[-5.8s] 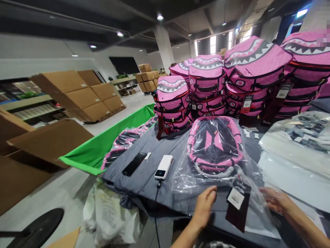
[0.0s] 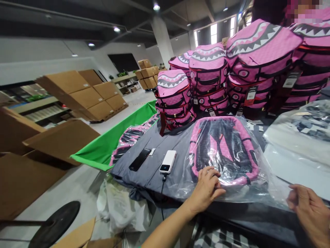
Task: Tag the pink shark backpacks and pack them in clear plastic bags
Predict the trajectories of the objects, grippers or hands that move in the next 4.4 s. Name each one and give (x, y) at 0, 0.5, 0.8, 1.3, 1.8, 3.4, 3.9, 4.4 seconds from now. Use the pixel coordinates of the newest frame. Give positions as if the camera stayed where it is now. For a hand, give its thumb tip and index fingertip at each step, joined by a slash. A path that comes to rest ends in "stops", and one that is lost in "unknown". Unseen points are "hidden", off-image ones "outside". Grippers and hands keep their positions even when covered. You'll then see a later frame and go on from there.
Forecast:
strip of clear tape: hidden hidden hidden outside (273, 211) hidden hidden (202, 176)
left hand: (225, 192)/(219, 187) (221, 179)/(218, 183) (222, 178)/(218, 185) (226, 180)/(217, 185) (222, 179)/(220, 185) (199, 176)/(198, 178) stops

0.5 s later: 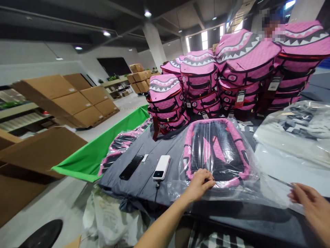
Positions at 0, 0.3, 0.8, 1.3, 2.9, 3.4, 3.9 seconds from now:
strip of clear tape: hidden hidden outside (265, 210) hidden hidden (196, 180)
left hand: (216, 182)/(213, 186) (216, 181)/(213, 188) (220, 183)/(213, 188) (217, 181)/(215, 187) (194, 180)/(193, 182) stops

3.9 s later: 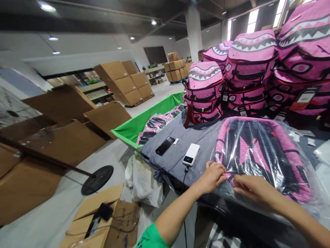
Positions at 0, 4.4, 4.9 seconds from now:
right hand: (236, 190)/(242, 196) (303, 137)/(308, 141) (303, 135)/(302, 141)

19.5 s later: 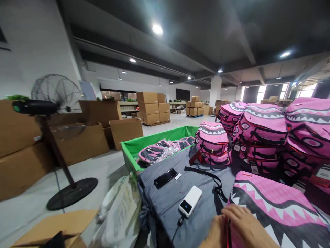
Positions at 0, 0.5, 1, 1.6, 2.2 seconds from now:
pink shark backpack: (273, 220) (274, 240) outside (288, 241) (272, 242)
right hand: (230, 218)/(222, 216) (231, 197)/(223, 196) outside outside outside

